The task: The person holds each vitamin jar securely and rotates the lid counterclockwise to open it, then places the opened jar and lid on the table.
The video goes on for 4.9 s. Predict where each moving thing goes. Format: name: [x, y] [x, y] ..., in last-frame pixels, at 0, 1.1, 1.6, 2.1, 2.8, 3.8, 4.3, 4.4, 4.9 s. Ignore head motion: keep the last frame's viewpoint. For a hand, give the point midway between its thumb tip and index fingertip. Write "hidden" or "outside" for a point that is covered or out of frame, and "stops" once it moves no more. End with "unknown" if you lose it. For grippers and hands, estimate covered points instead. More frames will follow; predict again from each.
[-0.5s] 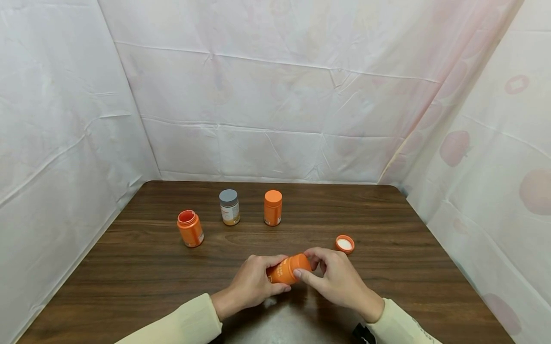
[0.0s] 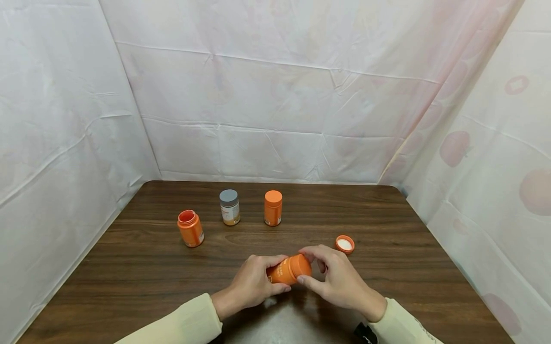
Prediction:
orange lid with white liner: [301, 266] [302, 266] [302, 265] [302, 266] [303, 267] [306, 267] [310, 266] [311, 265] [314, 265]
right hand: [297, 269] [295, 269] [298, 266] [298, 270] [298, 271] [305, 272] [308, 270] [310, 270] [313, 270]

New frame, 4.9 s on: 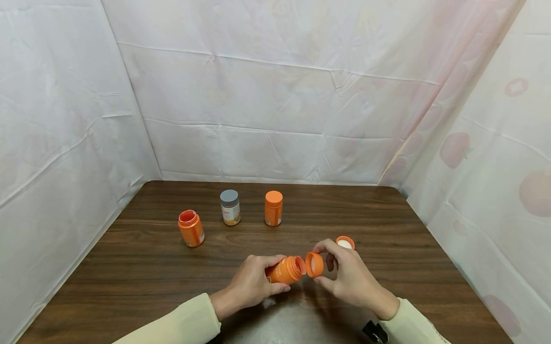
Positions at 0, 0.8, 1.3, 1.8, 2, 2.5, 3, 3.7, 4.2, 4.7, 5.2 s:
orange vitamin jar: [284, 271] [284, 270] [283, 269] [282, 269] [282, 269] [280, 268] [279, 268] [278, 268] [278, 268] [278, 268] [272, 265]
orange lid with white liner: [314, 265] [319, 262] [328, 258] [337, 252] [340, 249] [353, 242] [362, 239] [364, 242] stops
left hand: [290, 277] [289, 275] [287, 274] [286, 273] [285, 273] [284, 272] [281, 271] [280, 271] [279, 272] [280, 272] [275, 269]
right hand: [313, 270] [320, 269] [330, 265] [339, 257] [343, 255] [357, 247] [366, 243] [368, 245] [370, 250] [371, 251] [372, 246]

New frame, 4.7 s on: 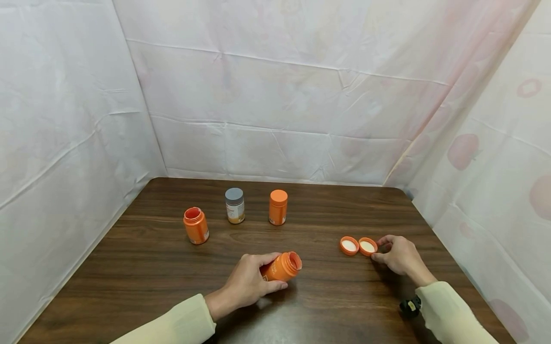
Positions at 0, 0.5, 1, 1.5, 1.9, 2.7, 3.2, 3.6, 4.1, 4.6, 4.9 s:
orange vitamin jar: [282, 268] [276, 264] [270, 259] [263, 254] [256, 253] [238, 248] [221, 246] [209, 243] [198, 240] [190, 241] [189, 242]
left hand: [284, 272] [280, 268] [274, 264] [265, 258] [258, 257] [237, 251] [220, 247] [207, 243] [195, 240] [186, 242] [185, 244]
right hand: [376, 252] [377, 247] [370, 245] [362, 242] [352, 247] [334, 260] [329, 265] stops

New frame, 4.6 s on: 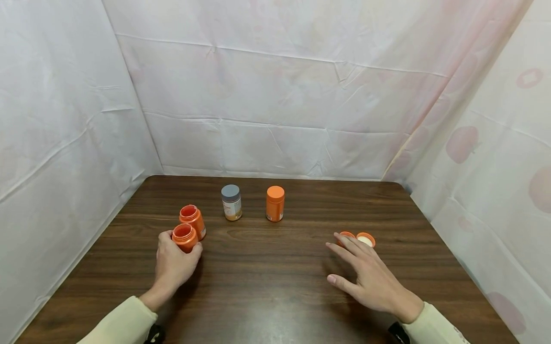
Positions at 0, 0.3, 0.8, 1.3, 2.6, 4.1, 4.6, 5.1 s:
left hand: [182, 241] [181, 243] [185, 226] [207, 218] [233, 217] [229, 203] stops
right hand: [328, 262] [328, 262] [328, 263] [328, 263] [318, 272] [312, 271] unknown

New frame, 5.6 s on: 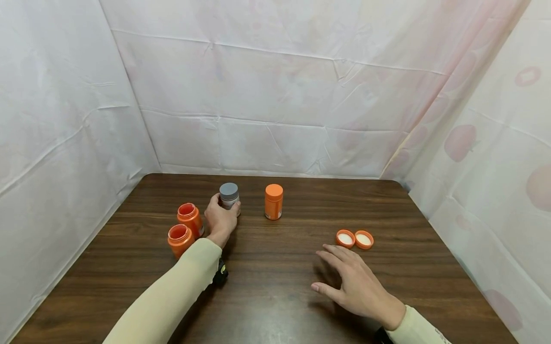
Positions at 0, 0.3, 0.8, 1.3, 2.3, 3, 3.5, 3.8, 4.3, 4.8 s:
vitamin jar with gray lid: [229, 199] [229, 200] [232, 202] [237, 205] [246, 215] [248, 226] [251, 234] [253, 239] [259, 248] [263, 256]
left hand: [227, 198] [227, 198] [228, 200] [233, 202] [243, 214] [246, 225] [249, 234] [252, 240] [259, 251] [263, 259]

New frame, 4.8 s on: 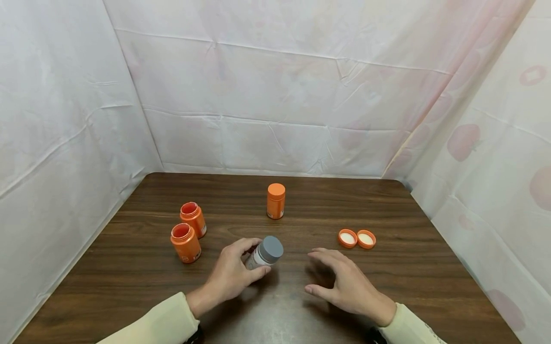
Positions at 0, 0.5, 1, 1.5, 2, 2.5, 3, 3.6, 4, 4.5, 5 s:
vitamin jar with gray lid: [265, 255] [268, 261] [274, 266] [280, 269] [284, 270] stops
left hand: [265, 258] [270, 267] [275, 272] [281, 276] [286, 278] [287, 279] stops
right hand: [305, 274] [301, 273] [298, 272] [295, 271] [293, 271] stops

